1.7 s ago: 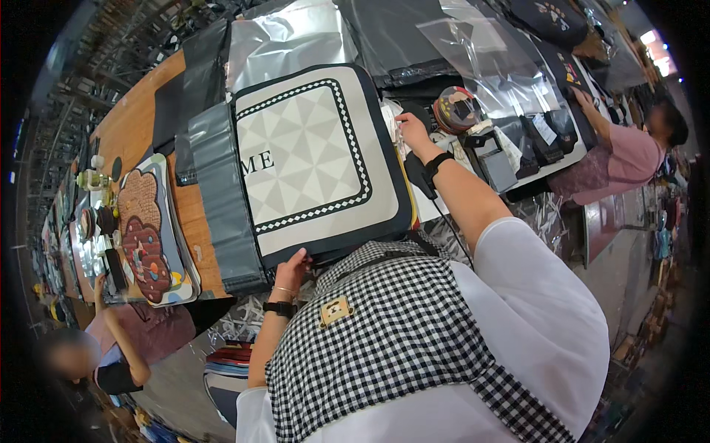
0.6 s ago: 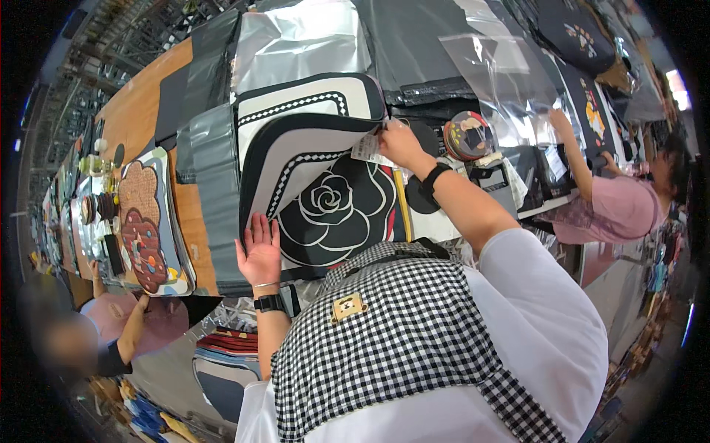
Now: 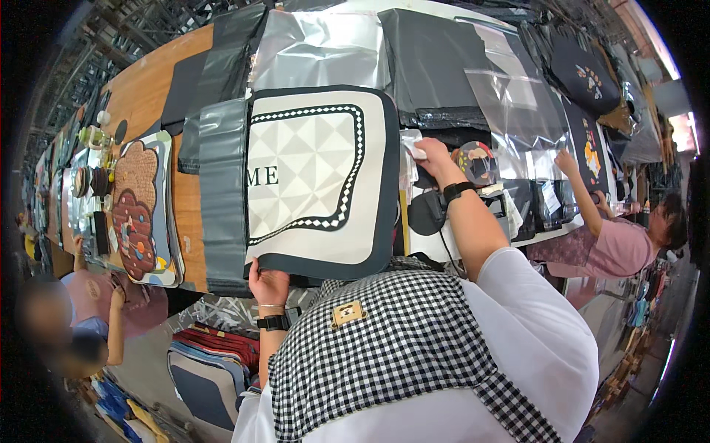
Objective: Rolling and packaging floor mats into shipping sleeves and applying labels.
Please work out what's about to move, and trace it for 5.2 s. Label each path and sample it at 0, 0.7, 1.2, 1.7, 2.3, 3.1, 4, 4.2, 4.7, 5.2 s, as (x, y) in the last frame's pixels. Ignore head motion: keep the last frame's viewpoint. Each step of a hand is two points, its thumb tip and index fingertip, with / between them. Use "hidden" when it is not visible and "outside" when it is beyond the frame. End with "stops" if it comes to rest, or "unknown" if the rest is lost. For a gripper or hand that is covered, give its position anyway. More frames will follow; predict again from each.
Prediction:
cream and black HOME floor mat: (318, 179) (317, 177) (311, 154) (316, 170) (317, 171) (318, 175) (308, 164) (309, 162) (307, 156) (305, 149)
white shipping label: (414, 148) (423, 172) (432, 200) (416, 235) (426, 219) stops
left hand: (251, 258)/(264, 244) (307, 258)/(300, 249) (197, 197)/(189, 174) (317, 251)/(327, 223) (306, 251)/(318, 231) (302, 262)/(316, 229) (294, 246)/(302, 230) (294, 242)/(300, 229) (291, 227)/(294, 220) (290, 211)/(289, 203)
right hand: (414, 140)/(414, 136) (380, 109)/(386, 109) (421, 195)/(427, 193) (420, 233)/(416, 224) (439, 227)/(440, 221) (471, 192)/(472, 188) (367, 230)/(362, 218) (368, 230)/(362, 215) (360, 211)/(362, 206) (350, 202)/(352, 192)

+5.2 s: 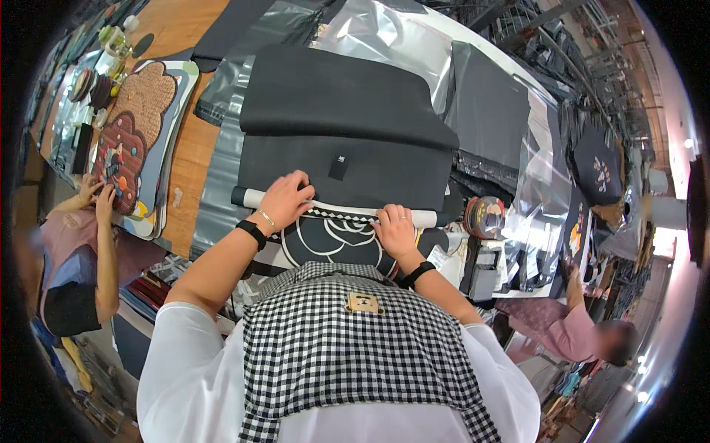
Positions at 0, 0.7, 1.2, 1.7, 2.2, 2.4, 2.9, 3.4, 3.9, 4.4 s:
cream and black HOME floor mat: (346, 144) (344, 121) (350, 126) (348, 169) (351, 127) (353, 120) (341, 217) (353, 190) (348, 221) (340, 222)
left hand: (306, 207)/(308, 197) (328, 174)/(333, 153) (321, 184)/(328, 159) (304, 217)/(312, 202) (329, 183)/(340, 150) (332, 145)/(337, 112) (292, 257)/(306, 233) (323, 205)/(332, 181) (324, 244)/(330, 218) (325, 251)/(333, 228)
right hand: (372, 219)/(378, 210) (376, 167)/(383, 155) (391, 183)/(391, 173) (366, 247)/(370, 222) (366, 155)/(378, 125) (369, 161)/(372, 128) (362, 257)/(359, 236) (363, 213)/(361, 189) (401, 147)/(400, 146) (376, 85)/(383, 81)

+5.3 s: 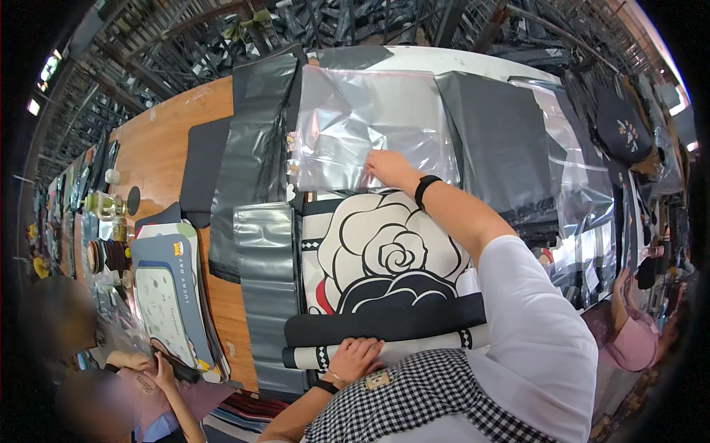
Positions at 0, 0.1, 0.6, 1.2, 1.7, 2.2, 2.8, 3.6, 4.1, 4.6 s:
clear plastic bag: (372, 131) (363, 132) (372, 168) (381, 264) (391, 243) (383, 247) (383, 272) (383, 270) (379, 264) (386, 281)
left hand: (381, 362)/(382, 342) (382, 362)/(384, 341) (382, 357)/(386, 337) (385, 343)/(378, 318) (385, 345)/(377, 323) (384, 346)/(376, 322) (384, 339)/(374, 317) (374, 335)/(369, 319) (371, 337)/(357, 316) (375, 339)/(369, 327)
right hand: (367, 170)/(370, 166) (379, 150)/(379, 151) (384, 224)/(384, 222) (442, 292)/(435, 281) (449, 230)/(472, 213) (465, 229)/(471, 228) (425, 331)/(419, 320) (423, 299)/(420, 294) (429, 301)/(428, 294) (443, 318)/(434, 313)

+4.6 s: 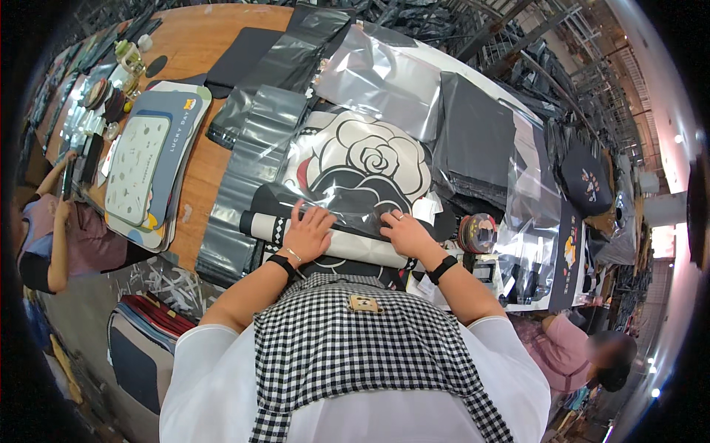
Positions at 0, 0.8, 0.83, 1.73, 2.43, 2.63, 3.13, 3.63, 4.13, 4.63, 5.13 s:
cream and black HOME floor mat: (344, 238) (355, 203) (356, 202) (348, 246) (367, 184) (370, 179) (370, 212) (355, 221) (354, 220) (402, 223) (370, 267)
clear plastic bag: (357, 181) (367, 171) (365, 171) (350, 239) (368, 182) (370, 179) (369, 212) (353, 217) (354, 217) (403, 224) (371, 268)
long grey shipping sleeve: (277, 69) (277, 69) (277, 69) (277, 69) (277, 69) (277, 69) (277, 69) (275, 73) (280, 54) (308, 124) (313, 127)
left hand: (330, 233)/(329, 219) (344, 225)/(355, 192) (344, 224)/(356, 188) (328, 259)/(346, 237) (363, 198)/(369, 166) (369, 195)/(374, 155) (337, 180)/(345, 163) (225, 136)/(230, 128) (218, 74)/(218, 70) (321, 207)/(325, 202) (339, 211)/(341, 209)
right hand: (393, 239)/(386, 232) (367, 197)/(375, 168) (365, 203)/(372, 174) (359, 260)/(356, 233) (373, 199)/(386, 161) (375, 200)/(390, 154) (376, 228)/(385, 205) (372, 253)/(385, 233) (372, 249)/(386, 230) (408, 268)/(427, 258) (392, 304)/(406, 290)

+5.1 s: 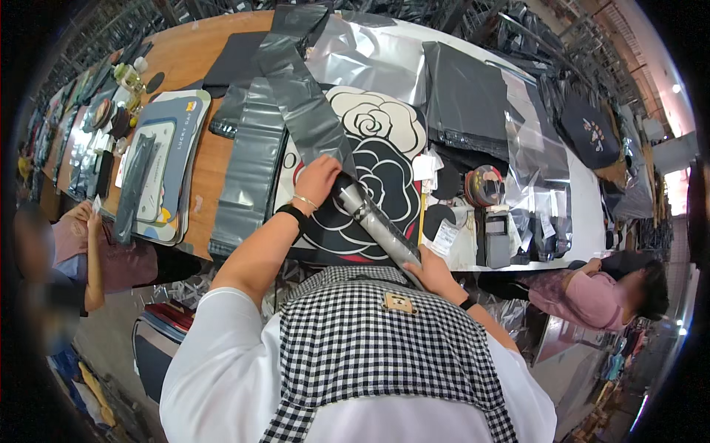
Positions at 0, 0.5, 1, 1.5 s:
cream and black HOME floor mat: (379, 230) (393, 238) (392, 230) (360, 187)
clear plastic bag: (379, 230) (393, 238) (392, 230) (360, 187)
long grey shipping sleeve: (305, 105) (306, 121) (314, 129) (328, 91)
left hand: (339, 176)/(341, 174) (348, 202)/(345, 203) (354, 215)/(348, 216) (324, 157)/(321, 162)
right hand: (407, 265)/(420, 250) (403, 253)/(399, 246) (399, 237)/(389, 238) (349, 164)/(352, 167)

